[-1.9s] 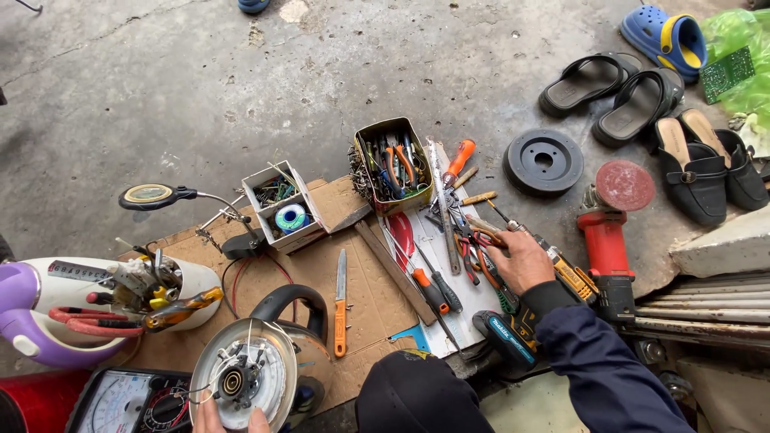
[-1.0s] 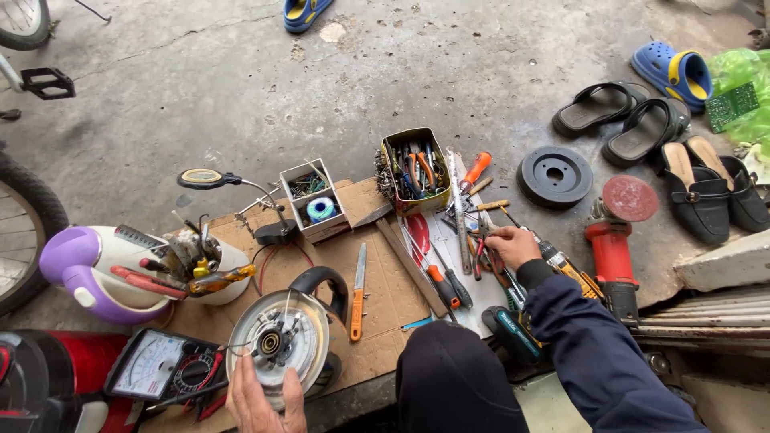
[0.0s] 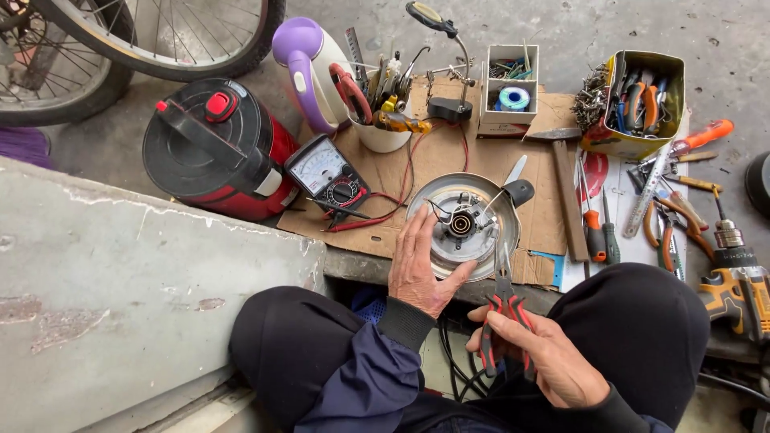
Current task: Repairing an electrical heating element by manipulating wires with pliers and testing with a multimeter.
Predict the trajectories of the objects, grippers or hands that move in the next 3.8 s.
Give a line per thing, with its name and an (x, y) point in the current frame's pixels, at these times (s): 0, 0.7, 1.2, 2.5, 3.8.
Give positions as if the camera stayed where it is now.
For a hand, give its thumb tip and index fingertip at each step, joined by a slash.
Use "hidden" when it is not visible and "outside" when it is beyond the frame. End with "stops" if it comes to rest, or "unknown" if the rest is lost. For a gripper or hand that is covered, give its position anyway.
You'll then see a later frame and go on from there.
steel electric kettle with exposed heating element: (463, 226) (466, 232) (465, 233) (468, 238) (472, 242)
red and grey long-nose pliers: (504, 313) (492, 305) (494, 302) (500, 295) (547, 288)
left hand: (472, 261)/(435, 213) (473, 267)/(438, 219) (472, 269)/(438, 221) (474, 271)/(443, 225) (477, 280)/(450, 230)
right hand: (492, 313)/(469, 320) (479, 299)/(459, 310) (483, 298)/(462, 309) (488, 300)/(476, 308) (533, 291)/(548, 321)

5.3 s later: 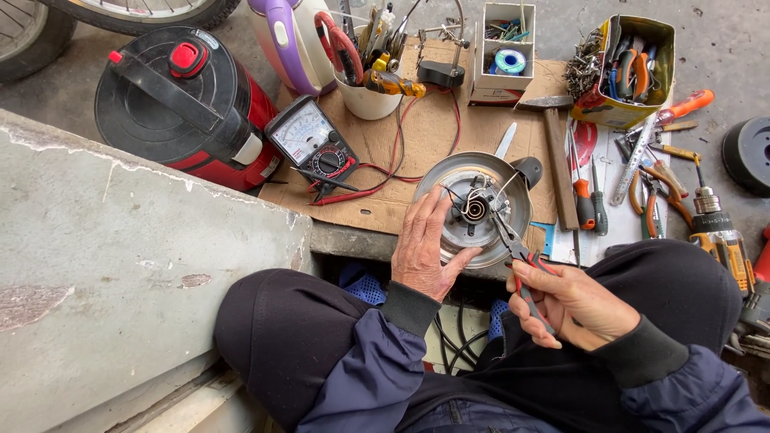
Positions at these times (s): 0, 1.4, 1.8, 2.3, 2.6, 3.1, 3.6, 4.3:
steel electric kettle with exposed heating element: (474, 209) (472, 212) (471, 210) (471, 211) (475, 211) (469, 194) (490, 189) (439, 170)
red and grey long-nose pliers: (523, 260) (544, 256) (536, 263) (517, 270) (544, 257) (527, 266) (525, 266) (467, 253)
left hand: (477, 246)/(449, 198) (475, 250)/(447, 200) (475, 247)/(444, 199) (473, 247)/(445, 199) (477, 248)/(450, 199) (454, 226)/(428, 190) (455, 150)/(450, 150) (390, 178)/(378, 169)
right hand: (515, 266)/(518, 291) (528, 261)/(552, 299) (522, 265)/(521, 289) (506, 265)/(497, 291) (528, 261)/(539, 288) (513, 274)/(500, 289) (510, 276)/(504, 288) (457, 255)/(438, 272)

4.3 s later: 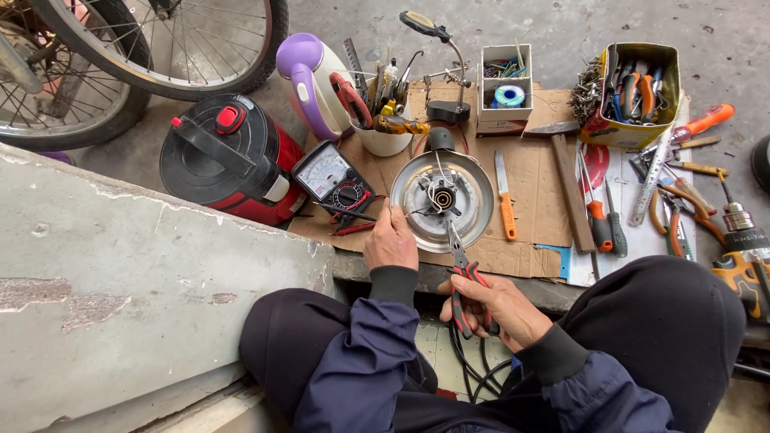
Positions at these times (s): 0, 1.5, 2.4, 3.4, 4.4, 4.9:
steel electric kettle with exposed heating element: (442, 200) (438, 208) (447, 217) (457, 216) (486, 231) (475, 223)
red and grey long-nose pliers: (464, 274) (447, 277) (476, 283) (509, 266) (483, 293) (498, 295)
left hand: (396, 209)/(388, 201) (393, 196)/(389, 179) (401, 209)/(399, 189) (420, 202)/(414, 179) (492, 176)/(492, 135) (476, 175)/(445, 178)
right hand: (453, 277)/(439, 293) (441, 274)/(422, 286) (466, 282)/(468, 308) (540, 277)/(532, 269) (470, 296)/(460, 312) (482, 299)/(495, 332)

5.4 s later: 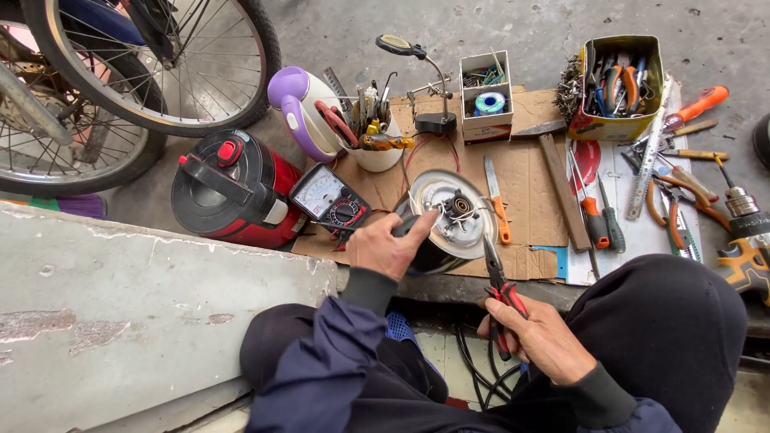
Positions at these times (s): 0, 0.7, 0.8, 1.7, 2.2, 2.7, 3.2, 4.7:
steel electric kettle with exposed heating element: (449, 216) (444, 233) (441, 232) (444, 237) (447, 247) (448, 253) (453, 260) (437, 222)
red and grey long-nose pliers: (503, 293) (475, 307) (478, 310) (482, 316) (483, 319) (481, 321) (480, 333) (466, 284)
left hand: (434, 220)/(397, 246) (398, 250)/(387, 246) (390, 252)/(390, 242) (392, 258)/(395, 242) (376, 261)/(392, 250) (378, 260)/(394, 252) (387, 265)/(401, 254) (364, 207)/(395, 214)
right hand: (485, 296)/(482, 334) (466, 314)/(453, 326) (468, 311)/(455, 326) (477, 318)/(467, 339) (480, 321)/(468, 338) (478, 322)/(465, 338) (472, 332)/(464, 347) (463, 278)/(445, 303)

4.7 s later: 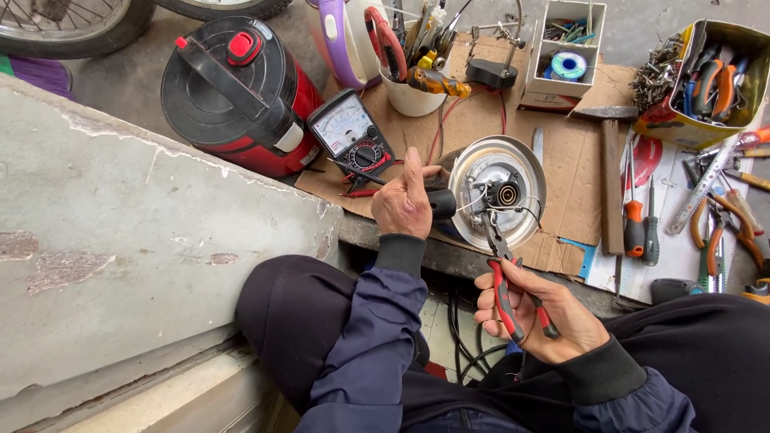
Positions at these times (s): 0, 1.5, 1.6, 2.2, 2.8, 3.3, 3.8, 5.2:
steel electric kettle with exposed heating element: (493, 195) (501, 206) stops
red and grey long-nose pliers: (507, 271) (512, 275) (514, 275) (528, 284) (507, 283) (506, 284) (507, 286) (526, 280)
left hand: (413, 156)/(440, 172) (435, 163)/(455, 178) (436, 163)/(453, 175) (432, 164)/(452, 177) (426, 168)/(446, 177) (434, 170)/(451, 178) stops
right hand: (505, 263)/(477, 285) (509, 276)/(503, 300) (511, 277)/(508, 301) (517, 280)/(509, 304) (502, 269)/(471, 284) (501, 268)/(472, 286) (502, 272)/(469, 286) (518, 278)/(516, 304)

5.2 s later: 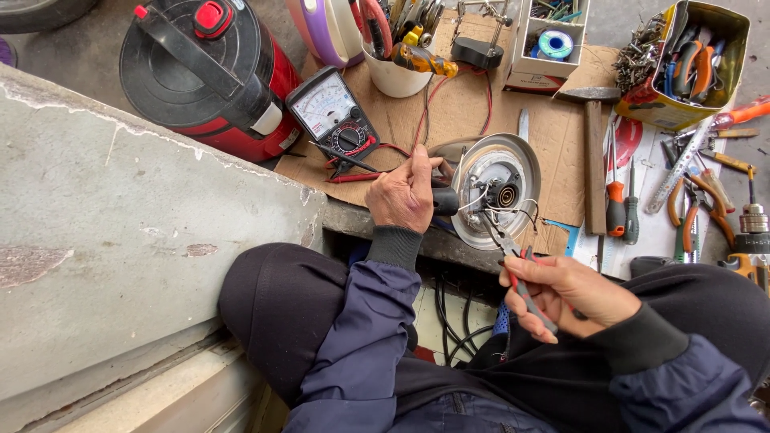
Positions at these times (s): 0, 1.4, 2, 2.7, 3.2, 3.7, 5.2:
steel electric kettle with exposed heating element: (493, 191) (481, 158) (478, 155) (462, 146) (470, 144) (482, 150) (472, 152)
red and grey long-nose pliers: (516, 262) (708, 242) (745, 254) (688, 228) stops
metal tweezers: hidden (628, 155) (628, 155) (628, 155) (619, 158) (610, 160) (610, 203)
orange and black screwdriver: (615, 192) (615, 192) (615, 192) (615, 192) (633, 168) stops
left hand: (421, 154)/(440, 159) (400, 146)/(417, 151) (404, 149)/(419, 153) (392, 142)/(408, 148) (395, 138)/(413, 144) (402, 142)/(422, 147) (416, 155)/(407, 156)
right hand: (508, 261)/(506, 286) (702, 253)/(682, 261) (739, 252)/(741, 261) (603, 230)/(606, 226) (628, 198)/(620, 196) (606, 191)/(614, 194) (543, 186)/(569, 171)

